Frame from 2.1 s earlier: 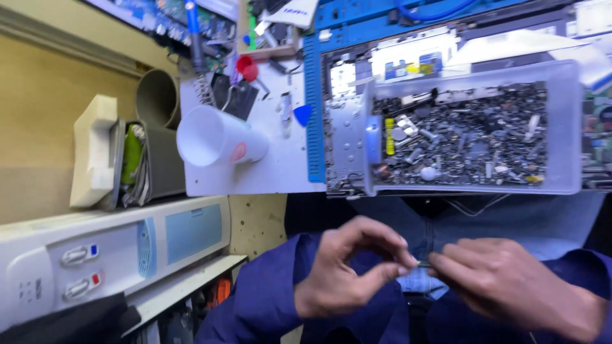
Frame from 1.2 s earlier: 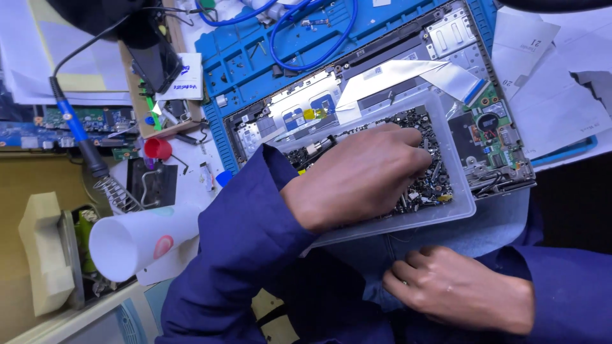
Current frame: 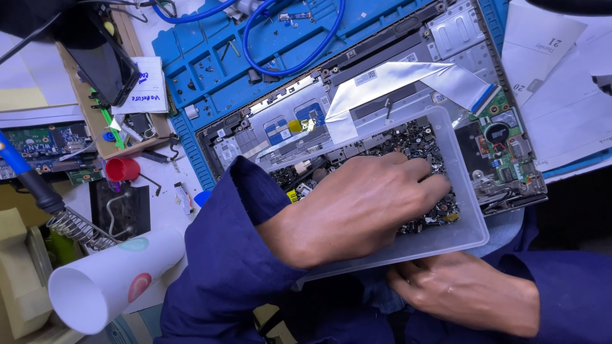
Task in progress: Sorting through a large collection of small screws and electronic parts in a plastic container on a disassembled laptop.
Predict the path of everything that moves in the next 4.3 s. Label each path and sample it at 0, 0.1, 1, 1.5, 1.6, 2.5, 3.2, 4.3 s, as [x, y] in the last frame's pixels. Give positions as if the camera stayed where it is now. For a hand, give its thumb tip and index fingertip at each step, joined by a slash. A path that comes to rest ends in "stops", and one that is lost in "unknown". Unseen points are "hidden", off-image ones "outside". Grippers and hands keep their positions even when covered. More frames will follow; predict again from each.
left hand: [399, 205]/[419, 200] [397, 205]/[411, 205] [424, 200]/[434, 196] [425, 197]/[421, 201] [413, 200]/[422, 200] [438, 206]/[442, 204] outside outside
right hand: [415, 266]/[399, 267] [414, 266]/[399, 266] [417, 264]/[404, 268] [416, 262]/[402, 263] [416, 264]/[405, 268] [413, 261]/[411, 266] [401, 320]/[406, 322] outside

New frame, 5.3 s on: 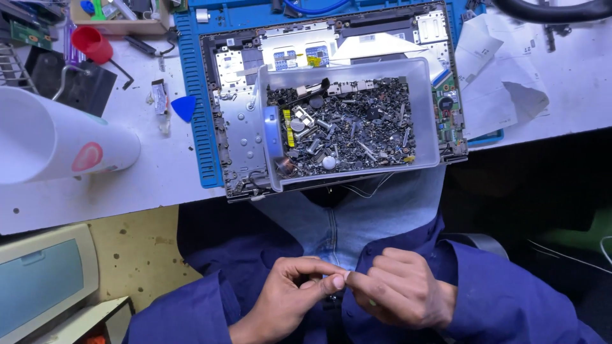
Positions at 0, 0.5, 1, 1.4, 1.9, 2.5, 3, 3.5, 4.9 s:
green precision screwdriver: hidden [410, 239] [372, 281] [372, 281] [551, 181] [507, 160] [505, 149] [536, 155] [510, 144]
small dark screw: hidden [379, 245] [341, 267] [339, 268] [496, 162] [467, 150] [461, 144] hidden hidden
left hand: [344, 280]/[350, 278] [336, 268]/[342, 261] [336, 272]/[341, 267] [338, 271]/[341, 266] [436, 273]/[438, 255] [446, 161]/[462, 138] [442, 164]/[454, 144] [440, 168]/[454, 146] [438, 161]/[459, 138]
right hand: [354, 284]/[349, 275] [384, 246]/[380, 243] [350, 273]/[345, 268] [349, 276]/[344, 268] [498, 158]/[507, 156] [470, 152]/[472, 145] [465, 143]/[469, 136] [504, 146]/[497, 135] [505, 143]/[504, 139]

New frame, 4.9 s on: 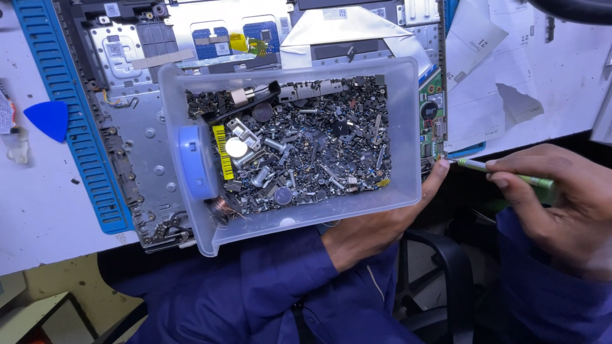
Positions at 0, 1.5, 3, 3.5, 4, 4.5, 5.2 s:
green precision screwdriver: [502, 172] [486, 165] [434, 258] [419, 249] [454, 231] [450, 232] [451, 261]
left hand: [417, 183]/[446, 162] [404, 196]/[443, 175] [392, 206]/[427, 193] [395, 208]/[429, 198] [428, 246]/[424, 232] [426, 244]/[422, 233] [419, 238]/[417, 232]
right hand: [497, 171]/[496, 164] [485, 178]/[494, 156] [420, 245]/[421, 240] [409, 236]/[407, 231] [440, 237]/[428, 240] [430, 233]/[431, 233] [431, 238]/[430, 237]

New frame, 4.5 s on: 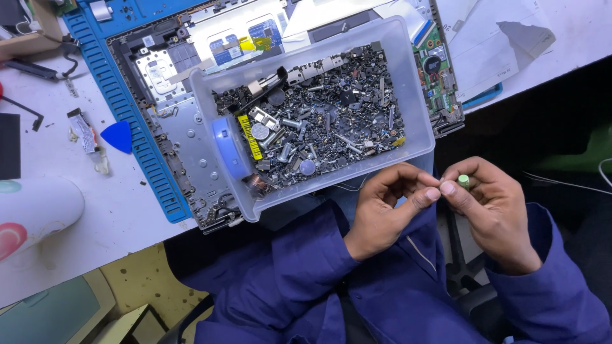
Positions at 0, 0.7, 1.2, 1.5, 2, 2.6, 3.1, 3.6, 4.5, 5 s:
green precision screwdriver: [464, 181] [465, 205] [502, 148] [483, 118] [477, 114] [554, 124] [515, 127] [513, 123] [514, 124] [492, 116]
left hand: [438, 193]/[432, 184] [432, 190]/[430, 186] [432, 191]/[430, 187] [433, 192]/[433, 189] [431, 193]/[429, 188] [429, 191]/[431, 155] [441, 175]/[443, 124] [438, 174]/[443, 125] [413, 162]/[448, 137] [411, 186]/[436, 152]
right hand: [444, 184]/[446, 186] [443, 187]/[440, 186] [471, 135]/[473, 139] [466, 116]/[461, 114] [472, 118]/[460, 119] [560, 138]/[536, 115] [507, 127]/[501, 116] [507, 122]/[499, 114] [497, 125]/[500, 111] [510, 113]/[511, 109]

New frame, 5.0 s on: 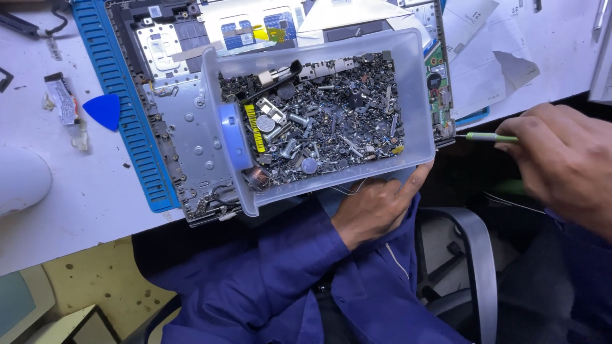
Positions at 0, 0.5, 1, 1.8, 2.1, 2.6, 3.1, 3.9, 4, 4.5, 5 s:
green precision screwdriver: [488, 138] [487, 140] [487, 137] [485, 137] [495, 137] [480, 134] [431, 155] [342, 224] [343, 223] [351, 222] [351, 221]
left hand: [401, 197]/[429, 166] [406, 200]/[428, 167] [407, 200]/[426, 164] [409, 200]/[427, 161] [409, 185]/[428, 152] [414, 187]/[423, 158] [379, 262]/[389, 245] [185, 255]/[141, 253] [189, 246]/[153, 256] [183, 241]/[153, 261] [189, 218]/[181, 215]
right hand: [504, 137]/[505, 133] [491, 148]/[502, 129] [491, 140]/[522, 147] [498, 145]/[503, 128] [490, 150]/[510, 134] [485, 136]/[510, 149] [439, 155]/[447, 178] [346, 232]/[352, 223] [347, 231]/[353, 224] [351, 229]/[361, 223] [352, 227]/[359, 220]

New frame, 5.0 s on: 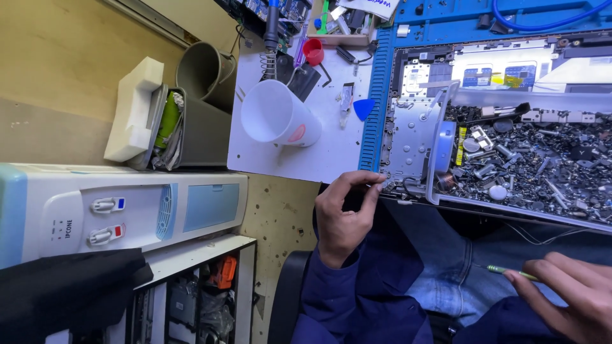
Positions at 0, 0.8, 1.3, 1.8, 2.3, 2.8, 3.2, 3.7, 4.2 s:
green precision screwdriver: [512, 272] [513, 271] [513, 271] [513, 271] [520, 270] [535, 268] [532, 269] [521, 265] [509, 266]
left hand: [380, 184]/[379, 177] [391, 186]/[381, 176] [387, 186]/[386, 167] [383, 186]/[377, 160] [389, 184]/[386, 158] [396, 185]/[389, 161] [398, 186]/[395, 156] [405, 176]/[425, 160] [393, 185]/[403, 145]
right hand: [511, 279]/[523, 277] [512, 278]/[526, 279] [511, 276]/[521, 274] [512, 276]/[521, 275] [515, 277]/[530, 276] [537, 273]/[546, 270] [529, 274]/[539, 271] [516, 271]/[531, 273] [504, 274]/[521, 270]

